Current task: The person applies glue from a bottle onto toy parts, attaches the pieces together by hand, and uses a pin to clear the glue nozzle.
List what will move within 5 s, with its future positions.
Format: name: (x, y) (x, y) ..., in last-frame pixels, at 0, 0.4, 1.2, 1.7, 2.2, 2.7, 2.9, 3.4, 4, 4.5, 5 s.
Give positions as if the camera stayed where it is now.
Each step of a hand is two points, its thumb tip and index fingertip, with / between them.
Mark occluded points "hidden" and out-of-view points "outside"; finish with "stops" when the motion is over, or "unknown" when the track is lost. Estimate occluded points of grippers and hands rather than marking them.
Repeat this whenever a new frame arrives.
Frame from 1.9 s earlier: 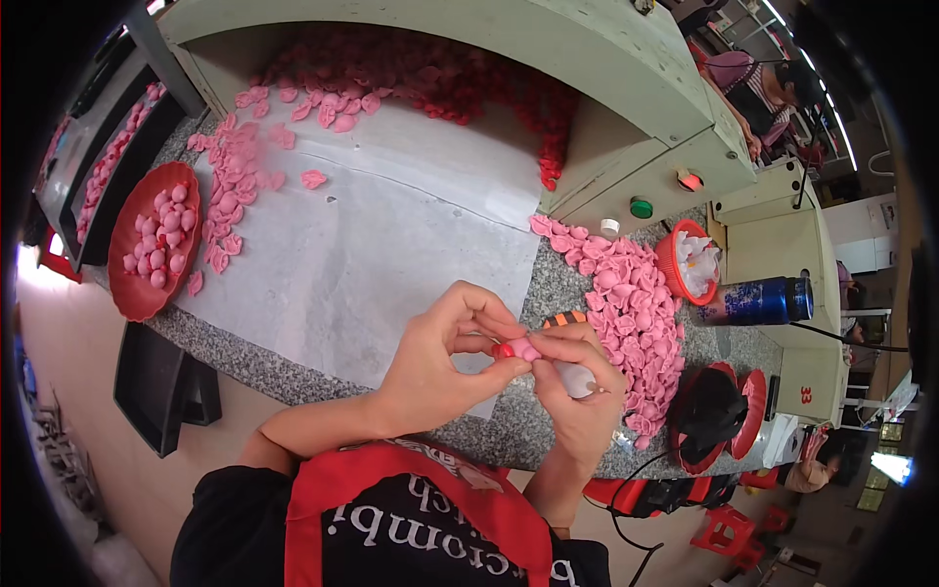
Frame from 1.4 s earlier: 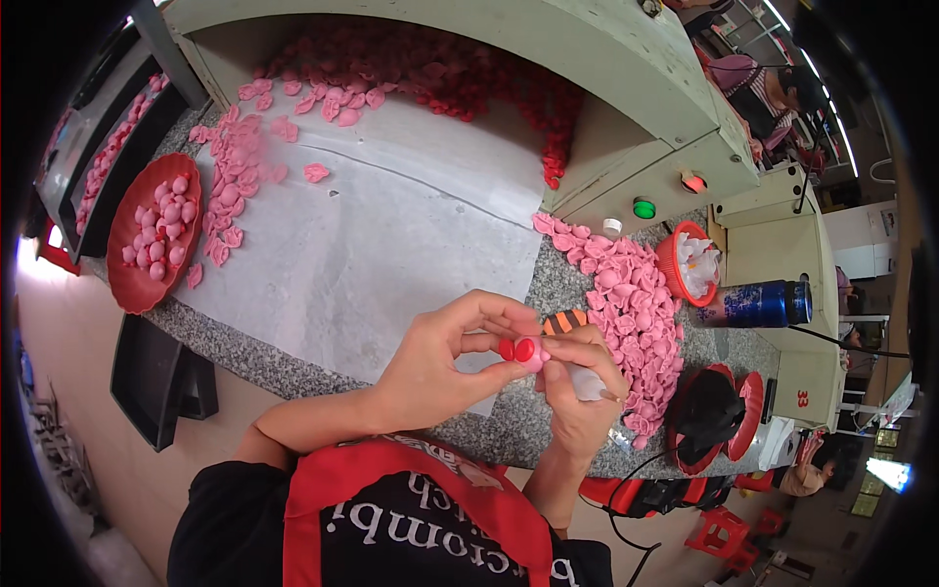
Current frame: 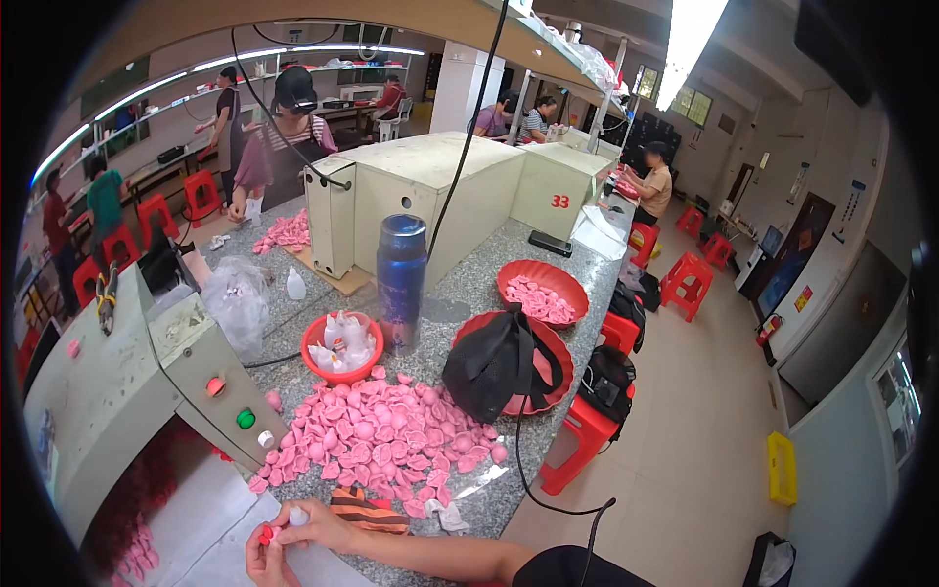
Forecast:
pink toy figure with red feet: (270, 536) (272, 542) (287, 537) (295, 553) (298, 550) (298, 562) (300, 563) (300, 566) (267, 555) (279, 553) (291, 551)
small translucent glue bottle: (298, 515) (296, 524) (318, 513) (319, 530) (309, 531) (316, 541) (316, 543) (315, 545) (336, 496) (311, 542) (317, 546)
orange and brown striped cloth: (367, 512) (367, 512) (367, 512) hidden hidden hidden hidden hidden (381, 534) (255, 543) (271, 549)
left hand: (275, 538)/(268, 525) (274, 544)/(269, 533) (295, 546)/(274, 531) (305, 566)/(278, 546) (307, 562)/(281, 546) (298, 576)/(279, 563) (302, 578)/(283, 562) (299, 577)/(287, 569) (277, 560)/(251, 549) (299, 553)/(275, 546) (301, 555)/(281, 551)
right hand: (279, 535)/(276, 528) (281, 543)/(279, 535) (299, 541)/(298, 530) (310, 557)/(303, 539) (312, 557)/(285, 535) (320, 569)/(294, 543) (321, 568)/(295, 545) (321, 570)/(295, 548) (335, 509)/(337, 493) (294, 558)/(285, 544) (295, 548)/(292, 541)

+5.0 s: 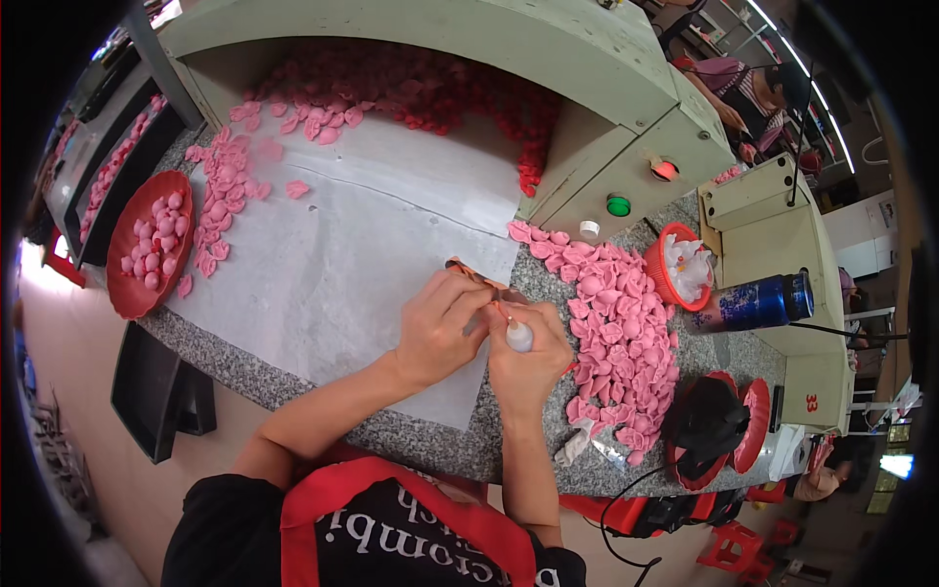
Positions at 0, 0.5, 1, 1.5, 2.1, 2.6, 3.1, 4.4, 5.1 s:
small translucent glue bottle: (518, 335) (606, 347) (571, 346) (551, 353) (542, 353) (556, 354) (557, 356) (563, 339) (558, 336)
orange and brown striped cloth: (481, 282) (545, 324) (493, 371) stops
left hand: (482, 314)/(486, 294) (505, 345)/(516, 305) (485, 309)/(519, 306) (490, 322)/(512, 298) (487, 330)/(508, 305) (487, 323)/(513, 301) (492, 332)/(515, 312) (499, 326)/(513, 308) (496, 322)/(505, 303)
right hand: (496, 308)/(507, 303) (563, 322)/(567, 319) (530, 326)/(543, 311) (497, 338)/(526, 320) (494, 340)/(516, 322) (502, 340)/(525, 325) (507, 342)/(523, 326) (518, 323)/(522, 308) (509, 327)/(513, 310)

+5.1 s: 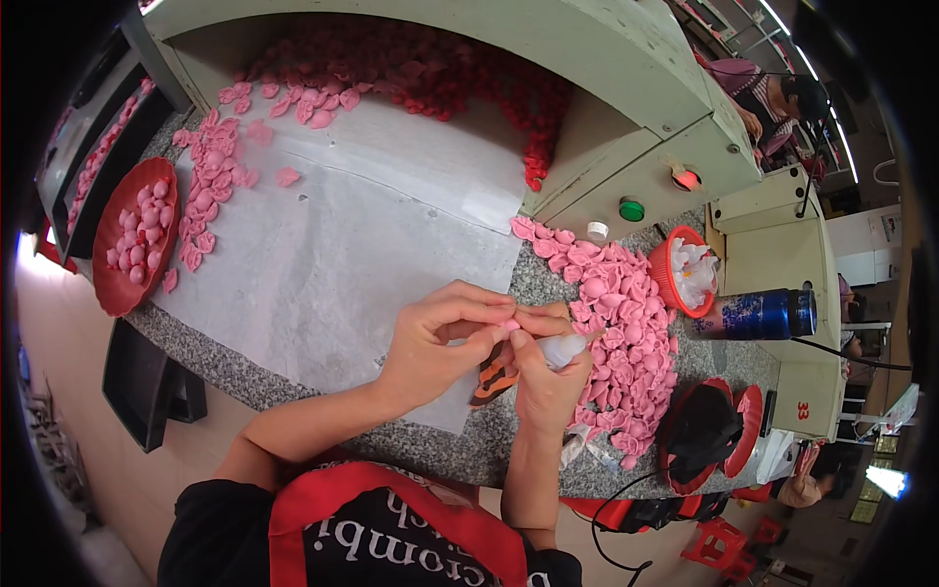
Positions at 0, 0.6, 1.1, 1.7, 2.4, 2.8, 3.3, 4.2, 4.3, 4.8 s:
pink toy figure with red feet: (508, 326) (510, 327) (514, 336) (520, 331) (522, 319) (513, 325) (508, 346) (452, 302) (437, 297) (367, 264)
small translucent glue bottle: (563, 348) (570, 352) (569, 345) (569, 347) (558, 344) (571, 350) (560, 370) (501, 354) (489, 347) (420, 306)
left hand: (499, 331)/(510, 311) (494, 342)/(514, 306) (503, 356)/(508, 318) (502, 343)/(512, 320) (496, 312)/(511, 290) (504, 351)/(521, 298) (489, 354)/(511, 322) (419, 298)/(455, 283) (410, 299)/(445, 281) (348, 273)/(365, 258)
right hand: (512, 335)/(518, 319) (523, 337)/(530, 319) (540, 345)/(540, 324) (545, 339)/(545, 326) (549, 318)/(525, 318) (532, 338)/(533, 316) (497, 365)/(521, 328) (444, 330)/(467, 301) (434, 323)/(452, 299) (372, 284)/(381, 277)

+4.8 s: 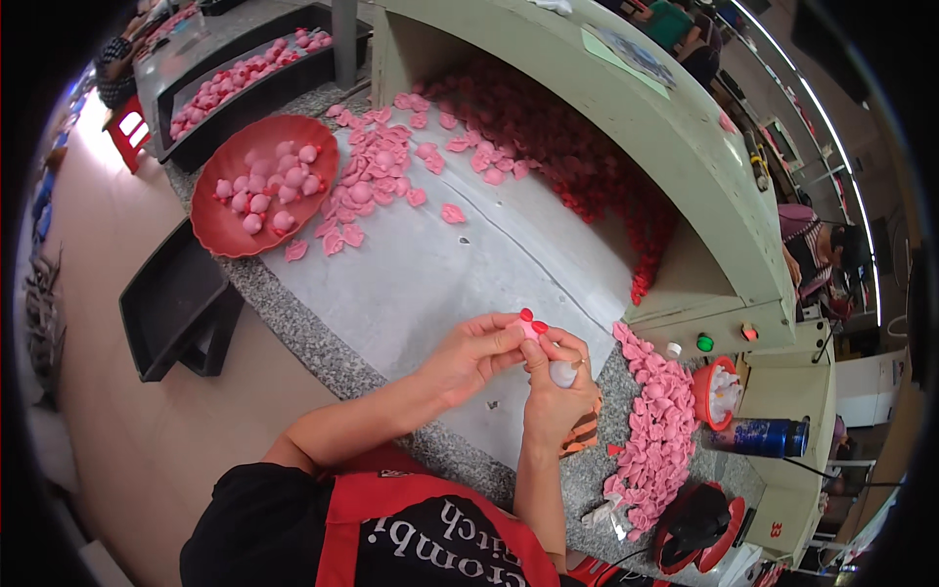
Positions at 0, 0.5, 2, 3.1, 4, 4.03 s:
pink toy figure with red feet: (530, 326) (314, 160) hidden hidden hidden hidden
small translucent glue bottle: (563, 373) (475, 207) (626, 299) (616, 387) hidden hidden
pink toy shell piece: (452, 214) hidden (560, 311) (574, 362) hidden hidden
red toy feet piece: hidden hidden (598, 286) (584, 362) hidden hidden
left hand: (514, 328)/(525, 320) (316, 167)/(311, 147) (557, 312)/(564, 305) (564, 368)/(578, 354) (591, 380)/(596, 367) (590, 377)/(595, 364)
right hand: (529, 343)/(538, 341) (458, 211)/(476, 200) (607, 293)/(603, 277) (600, 365)/(590, 356) (605, 374)/(609, 368) (603, 375)/(608, 368)

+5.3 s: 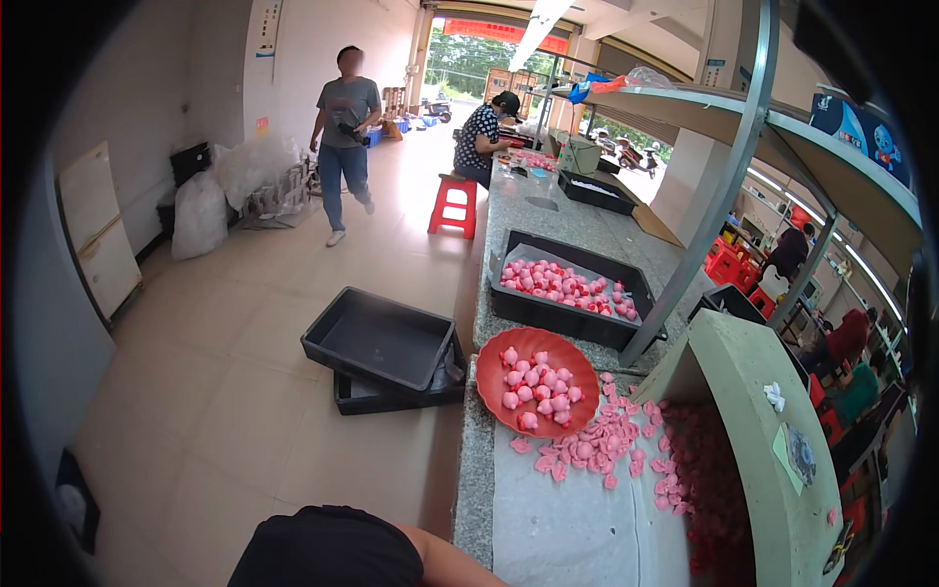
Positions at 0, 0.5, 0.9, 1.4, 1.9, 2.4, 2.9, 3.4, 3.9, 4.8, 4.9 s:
left hand: outside outside outside outside outside outside (618, 581)/(630, 573) (622, 583)/(623, 581) (602, 585)/(609, 583) stops

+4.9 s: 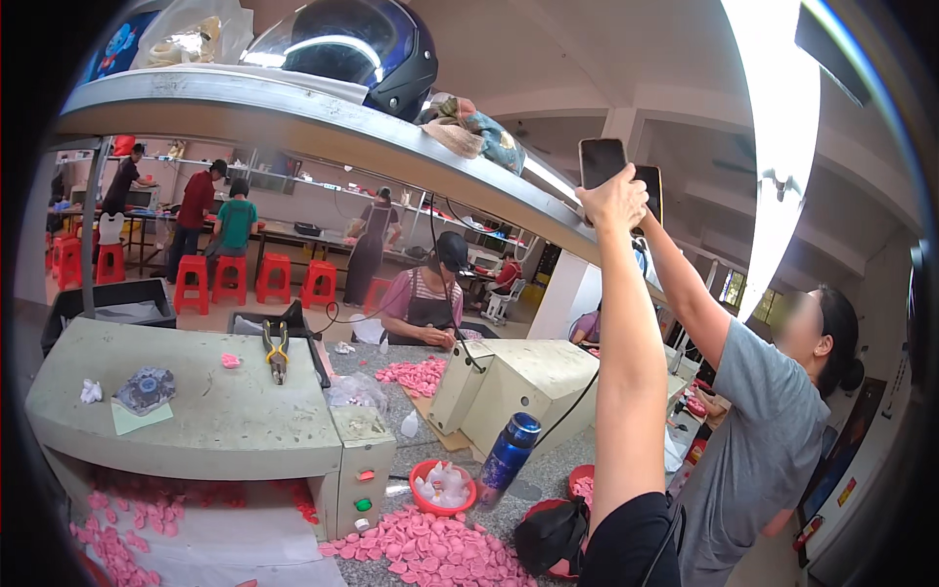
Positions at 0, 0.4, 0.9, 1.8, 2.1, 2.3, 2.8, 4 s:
smartphone: (603, 170) (644, 253) (638, 334) (638, 353) (637, 353) (638, 353) (636, 354) (628, 317)
right hand: (583, 191)/(632, 169) (616, 281)/(679, 254) (608, 364)/(686, 333) (604, 381)/(687, 349) (603, 381)/(687, 350) (603, 381)/(686, 351) (601, 382)/(685, 350) (602, 352)/(672, 309)

